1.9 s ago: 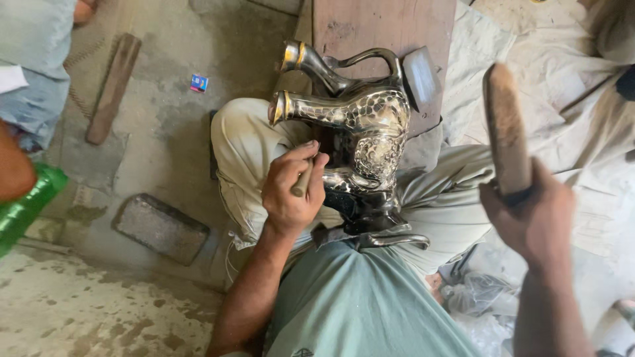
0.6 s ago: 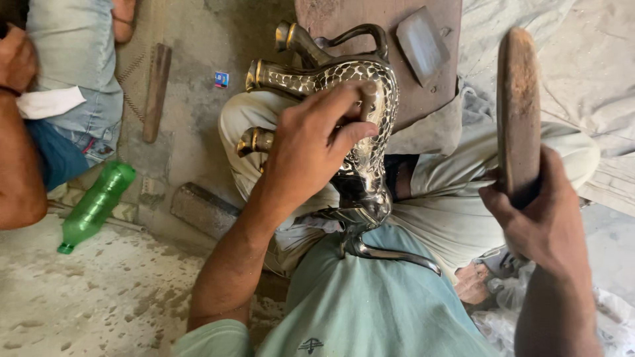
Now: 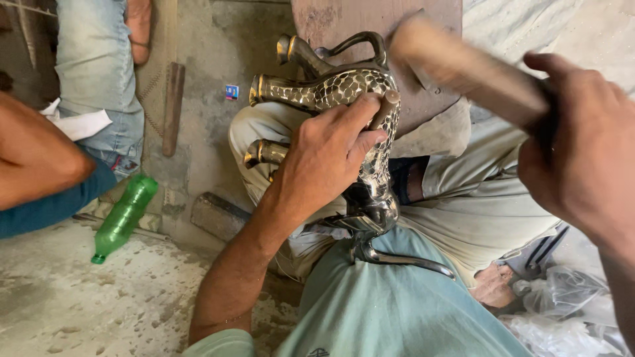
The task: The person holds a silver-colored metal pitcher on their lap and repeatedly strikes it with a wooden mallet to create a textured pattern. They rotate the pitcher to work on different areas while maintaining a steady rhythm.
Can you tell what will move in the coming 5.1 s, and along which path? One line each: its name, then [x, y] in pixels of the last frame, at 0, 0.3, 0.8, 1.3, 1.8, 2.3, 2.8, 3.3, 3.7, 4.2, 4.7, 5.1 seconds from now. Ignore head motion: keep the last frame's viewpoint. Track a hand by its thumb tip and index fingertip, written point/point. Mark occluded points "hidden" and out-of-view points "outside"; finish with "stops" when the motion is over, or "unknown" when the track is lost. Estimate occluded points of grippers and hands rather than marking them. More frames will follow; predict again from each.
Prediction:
engraved metal elephant figurine: [373, 144] [372, 149] [367, 152] [367, 155] [367, 156] [367, 156] [369, 155] [373, 142] [376, 137] [379, 137] [384, 141] [373, 100]
wooden mallet stick: [486, 81] [565, 71] [477, 116] [479, 120] [515, 111] [476, 127] [486, 130] [521, 113] [488, 119] [481, 76] [504, 81] [494, 141]
small metal chisel: [385, 109] [380, 111] [372, 113] [370, 119] [373, 118] [373, 123] [363, 108] [336, 132] [371, 143] [352, 138] [362, 140] [378, 139]
left hand: [385, 136]/[377, 99] [377, 137]/[370, 104] [370, 138]/[362, 116] [370, 139]/[366, 110] [371, 141]/[366, 110] [375, 141]/[367, 119] [370, 129]/[359, 108] [355, 145]/[342, 118] [377, 157]/[369, 132] [371, 150]/[356, 130] [375, 149]/[364, 136] [370, 156]/[366, 134]
right hand: [536, 138]/[546, 69] [555, 141]/[570, 69] [544, 149]/[560, 83] [542, 162]/[556, 101] [544, 171]/[548, 110] [551, 160]/[540, 106] [558, 162]/[542, 111] [574, 155]/[583, 82] [554, 135]/[549, 109] [538, 110]/[528, 66] [588, 122]/[572, 69] [595, 163]/[561, 103]

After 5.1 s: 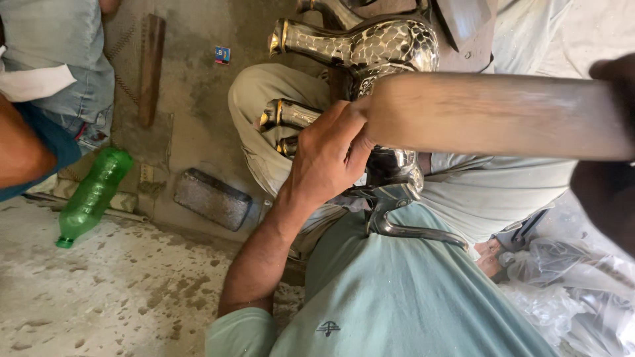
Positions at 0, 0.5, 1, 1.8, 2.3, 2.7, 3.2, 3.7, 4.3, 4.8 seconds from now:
engraved metal elephant figurine: [387, 67] [389, 112] [385, 101] [378, 99] [378, 99] [376, 99] [386, 112] [394, 107] [397, 101] [400, 108]
wooden mallet stick: [506, 115] [494, 113] [518, 120] [495, 149] [511, 149] [498, 145] [496, 108] [505, 90] outside [448, 46]
small metal chisel: [388, 110] [409, 110] [397, 117] hidden hidden [376, 108] [395, 95] [377, 94] [358, 93] [368, 97]
left hand: [379, 128]/[377, 104] [400, 129]/[411, 98] [383, 126]/[402, 103] [369, 129]/[383, 112] [370, 126]/[386, 106] [370, 127]/[384, 112] [390, 117]/[398, 85] [396, 112]/[399, 84] [380, 106]/[367, 101] [385, 105]/[373, 99]
right hand: [602, 137]/[581, 75] [537, 147]/[539, 115] [537, 138]/[560, 112] [512, 156]/[525, 128] [514, 164]/[548, 124] [517, 163]/[527, 116] [508, 122]/[506, 82] [553, 123]/[555, 72] [511, 47]/outside [536, 42]/[512, 0]

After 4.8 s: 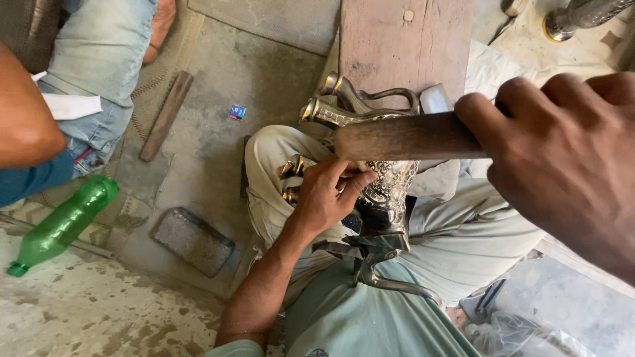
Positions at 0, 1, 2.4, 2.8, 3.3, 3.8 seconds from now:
engraved metal elephant figurine: [385, 178] [384, 186] [386, 181] [387, 183] [388, 182] [380, 199]
wooden mallet stick: [427, 137] [428, 154] [415, 132] [421, 141] [417, 133] [426, 156]
left hand: [373, 174]/[363, 168] [373, 180]/[362, 174] [369, 173]/[357, 169] [371, 173]/[362, 167] [368, 175]/[359, 169] [347, 166]/[343, 158]
right hand: [489, 145]/[471, 114] [502, 155]/[482, 128] [497, 154]/[476, 106] [493, 167]/[480, 122] [491, 161]/[477, 122] [516, 183]/[499, 119]

